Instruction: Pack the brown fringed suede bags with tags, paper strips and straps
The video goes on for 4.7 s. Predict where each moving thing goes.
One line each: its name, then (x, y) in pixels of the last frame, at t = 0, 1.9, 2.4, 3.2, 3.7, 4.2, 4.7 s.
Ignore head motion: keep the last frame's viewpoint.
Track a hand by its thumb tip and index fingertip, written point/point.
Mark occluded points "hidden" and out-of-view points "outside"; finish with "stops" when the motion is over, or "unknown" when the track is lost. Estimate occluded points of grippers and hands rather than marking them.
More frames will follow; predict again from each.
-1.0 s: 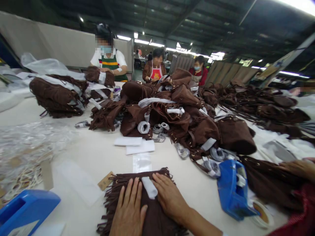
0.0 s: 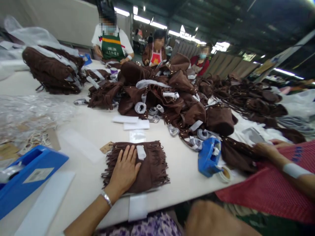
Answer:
translucent white paper strip: (138, 207) (138, 207) (138, 207) (136, 220) (136, 217) (139, 170) (139, 170)
left hand: (140, 162)/(137, 148) (136, 162)/(142, 150) (136, 162)/(141, 151) (139, 165)/(140, 153) (139, 166)/(140, 153) (135, 165)/(138, 153) (133, 164)/(139, 151)

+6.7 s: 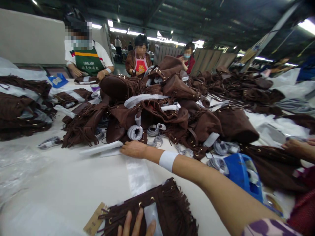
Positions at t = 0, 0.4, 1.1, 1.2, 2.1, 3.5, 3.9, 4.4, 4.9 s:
white foam pad: (101, 149) (100, 161) stops
right hand: (126, 152)/(125, 153) (147, 164)/(145, 157) (143, 166)/(141, 156) (141, 166)/(139, 149) (133, 163)/(130, 153) outside outside outside outside

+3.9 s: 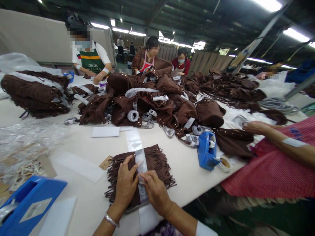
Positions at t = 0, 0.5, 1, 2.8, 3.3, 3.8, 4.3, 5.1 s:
translucent white paper strip: (141, 167) (141, 167) (141, 167) hidden hidden (144, 177) (143, 174) (141, 171)
right hand: (147, 182)/(140, 175) (145, 182)/(138, 175) (144, 185)/(137, 178) (219, 153)/(218, 157) (222, 158)/(220, 162) (210, 168)/(209, 174) (145, 188)/(147, 189) (143, 187)/(143, 189)

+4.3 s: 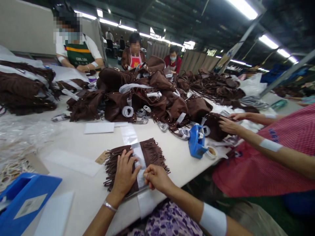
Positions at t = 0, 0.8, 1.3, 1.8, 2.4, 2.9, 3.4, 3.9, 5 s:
left hand: (138, 166)/(137, 161) (137, 170)/(136, 163) (135, 170)/(136, 163) (137, 170)/(136, 163) (136, 171)/(136, 164) (136, 170)/(136, 161) (139, 170)/(132, 155) (138, 165)/(132, 150) (137, 164)/(131, 151)
right hand: (143, 175)/(144, 176) (140, 176)/(140, 177) (140, 177)/(142, 170) (145, 182)/(146, 178) (148, 201)/(146, 187) (141, 164)/(136, 156) (131, 155)/(127, 143) (135, 148)/(134, 135) (148, 163)/(148, 150)

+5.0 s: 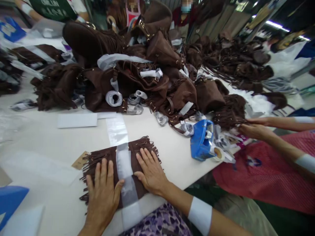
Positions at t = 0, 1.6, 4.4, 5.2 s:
brown fringed suede bag: (123, 174) (129, 179) (46, 142) (43, 157)
brown fringed suede bag: (57, 87) (57, 87) (54, 80) (91, 112)
translucent white paper strip: (126, 174) (124, 184) (47, 145) (39, 147)
left hand: (120, 178)/(111, 162) (50, 235)/(61, 222) (54, 144)/(21, 140) (14, 164)/(58, 138)
right hand: (136, 174)/(137, 155) (114, 163)/(124, 155) (46, 63)/(53, 67) (95, 106)/(107, 95)

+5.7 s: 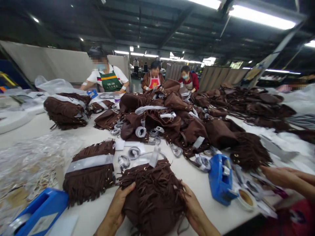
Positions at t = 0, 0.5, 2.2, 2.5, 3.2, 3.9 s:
brown fringed suede bag: (154, 198) (139, 199) (139, 209) (139, 204) (135, 187) (137, 180)
left hand: (136, 182)/(136, 176) (122, 178)/(124, 177) outside unknown
right hand: (179, 189)/(175, 180) (166, 202)/(166, 203) (173, 223)/(166, 218) (168, 180)/(166, 170) (150, 194)/(152, 190) (142, 169)/(140, 186)

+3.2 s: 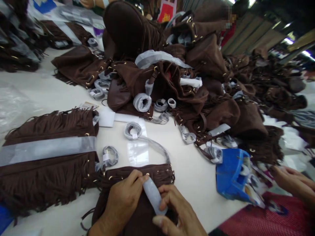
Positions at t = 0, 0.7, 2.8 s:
brown fringed suede bag: (135, 203) (137, 188) (144, 194)
left hand: (142, 182)/(148, 176) (140, 180)/(151, 173) (137, 182)/(142, 170)
right hand: (158, 214)/(161, 206) (148, 176)/(142, 195) unknown

